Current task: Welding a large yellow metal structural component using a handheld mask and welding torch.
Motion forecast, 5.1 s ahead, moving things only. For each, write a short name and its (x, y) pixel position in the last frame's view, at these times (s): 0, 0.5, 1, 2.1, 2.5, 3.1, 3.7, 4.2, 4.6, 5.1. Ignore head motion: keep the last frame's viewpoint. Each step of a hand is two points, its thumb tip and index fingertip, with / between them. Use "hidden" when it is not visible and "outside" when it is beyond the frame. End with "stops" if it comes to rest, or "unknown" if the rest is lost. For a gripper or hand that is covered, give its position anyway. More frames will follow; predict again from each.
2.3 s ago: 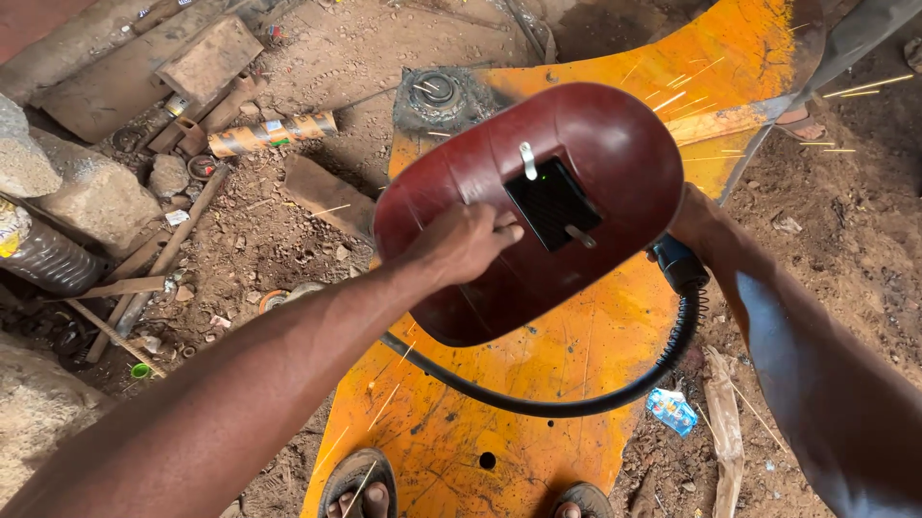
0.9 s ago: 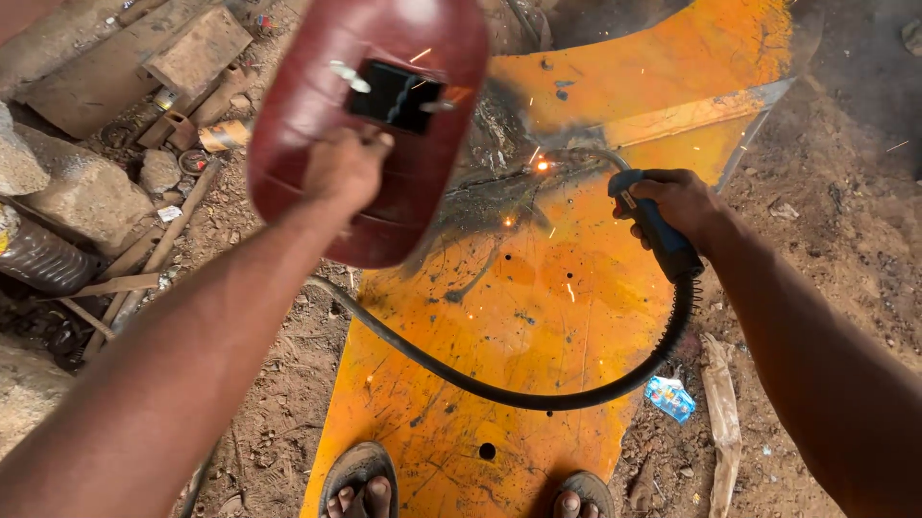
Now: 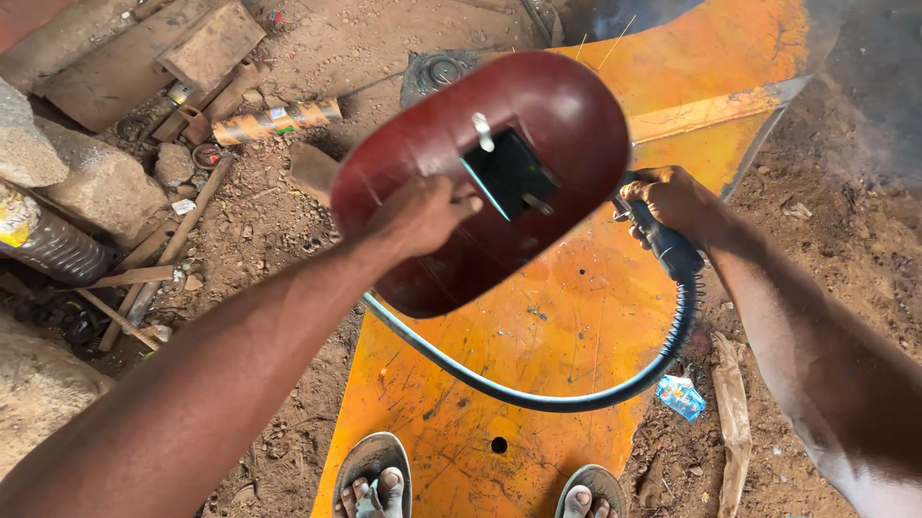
dark red welding mask: (481, 183) (510, 199) (509, 192) (511, 193) (510, 194) (506, 197) (501, 199) (498, 198) (491, 193) (502, 202)
blue welding torch with black hose: (663, 239) (659, 239) (654, 242) (658, 245) (654, 248) stops
left hand: (478, 199)/(460, 195) (500, 220)/(471, 229) (500, 214)/(467, 231) (500, 215)/(468, 226) (500, 214)/(474, 220) (495, 219)/(469, 225) (492, 219)/(461, 229) (489, 220)/(465, 221) (484, 214)/(462, 218) (492, 221)/(471, 223)
right hand: (626, 192)/(613, 194) (621, 196)/(619, 209) (619, 192)/(614, 204) (623, 193)/(618, 204) (612, 183)/(606, 200) (616, 196)/(613, 205) (613, 192)/(610, 207) (609, 195)/(609, 213) (603, 198)/(605, 212) (610, 194)/(606, 209)

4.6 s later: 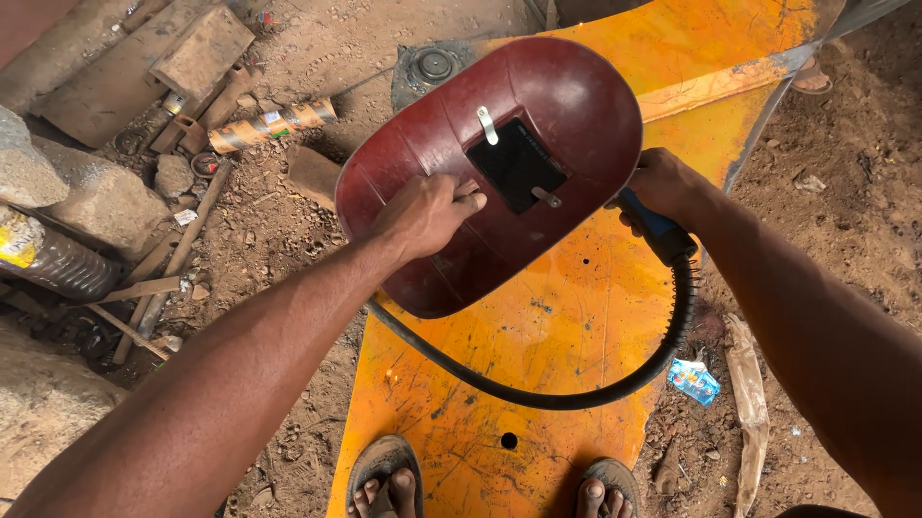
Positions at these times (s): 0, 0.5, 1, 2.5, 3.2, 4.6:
dark red welding mask: (488, 176) (500, 184) (500, 183) (501, 183) (501, 182) (417, 119)
left hand: (481, 198)/(460, 203) (491, 204)/(469, 207) (490, 205)/(461, 219) (492, 205)/(469, 210) (490, 204)/(470, 205) (428, 144)/(401, 152)
right hand: (605, 174)/(608, 189) (613, 170)/(610, 186) (613, 168)/(606, 183) (612, 169)/(602, 182) (610, 165)/(603, 183) (631, 169)/(618, 170)

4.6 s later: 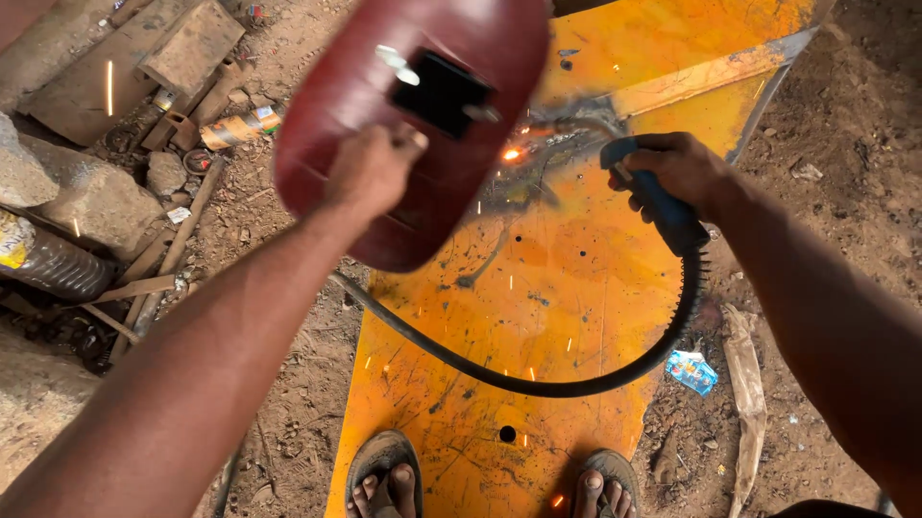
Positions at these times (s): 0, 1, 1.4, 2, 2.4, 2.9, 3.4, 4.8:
dark red welding mask: (412, 112) (359, 100) (398, 126) (502, 188) (489, 183) stops
blue welding torch with black hose: (661, 204) (655, 214) (651, 217) (653, 226) (654, 222) (652, 223) stops
left hand: (424, 137)/(397, 146) (376, 121)/(350, 146) (402, 147)/(379, 145) (482, 212)/(450, 219) (470, 207)/(441, 218) stops
right hand: (630, 158)/(617, 160) (623, 175)/(608, 174) (615, 177)/(600, 176) (601, 178)/(594, 181) (608, 174)/(604, 189) (607, 178)/(603, 191) (598, 170)/(590, 180) (605, 173)/(603, 189)

